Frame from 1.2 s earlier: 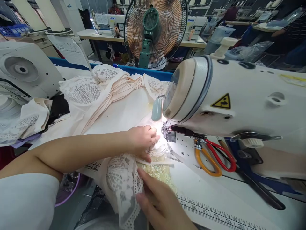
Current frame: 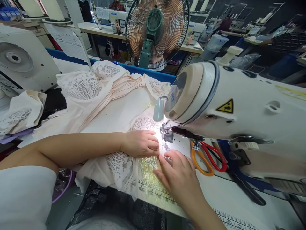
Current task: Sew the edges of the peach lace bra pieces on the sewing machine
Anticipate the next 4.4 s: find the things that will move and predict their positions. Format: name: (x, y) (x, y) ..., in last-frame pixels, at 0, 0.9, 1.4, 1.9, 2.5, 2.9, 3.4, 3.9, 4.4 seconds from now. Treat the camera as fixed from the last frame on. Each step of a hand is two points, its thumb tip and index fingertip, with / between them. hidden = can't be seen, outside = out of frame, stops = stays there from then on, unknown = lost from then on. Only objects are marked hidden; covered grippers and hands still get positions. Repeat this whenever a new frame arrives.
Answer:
peach lace bra piece: (130, 157) (136, 137) (137, 135) (135, 137) (143, 149) (144, 147) (145, 144) (145, 143) (145, 139)
left hand: (155, 157)/(154, 157) (155, 133)/(158, 138) (152, 129)/(154, 131) (156, 129)/(146, 123) (144, 148)/(148, 145) unknown
right hand: (158, 166)/(159, 156) (155, 150)/(161, 146) (157, 155)/(161, 145) (139, 169)/(147, 145) (165, 163)/(158, 150) (164, 157)/(159, 141) (166, 159)/(161, 143) (167, 158)/(161, 142) (166, 157)/(161, 140)

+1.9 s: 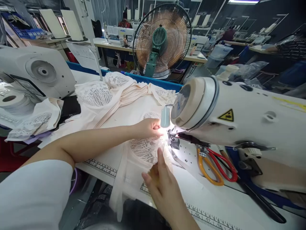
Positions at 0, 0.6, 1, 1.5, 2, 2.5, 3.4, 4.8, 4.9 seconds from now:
peach lace bra piece: (143, 142) (150, 154) (151, 153) (152, 150) (152, 148) (152, 145) (151, 142) (154, 131) (154, 129)
left hand: (164, 134)/(154, 128) (151, 153)/(155, 150) unknown
right hand: (148, 173)/(155, 150) (172, 169)/(165, 156) (171, 163)/(166, 147) (173, 165)/(168, 149) (175, 165)/(168, 148) (173, 163)/(168, 146) (175, 164)/(167, 151) (176, 165)/(169, 147) (176, 165)/(169, 146)

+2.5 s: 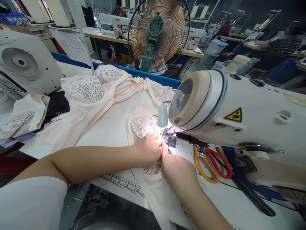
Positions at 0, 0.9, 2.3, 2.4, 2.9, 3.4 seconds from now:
peach lace bra piece: (147, 144) (147, 141) (150, 129) (150, 128) (152, 122) (152, 119)
left hand: (157, 152)/(156, 151) (156, 150)/(156, 149) (147, 151)/(149, 123) (147, 147)/(149, 121) (147, 135)/(151, 112) (159, 189)/(161, 172)
right hand: (169, 163)/(164, 145) (171, 164)/(163, 150) (172, 164)/(165, 146) (173, 164)/(165, 145) (179, 178)/(165, 162) (176, 180)/(164, 172)

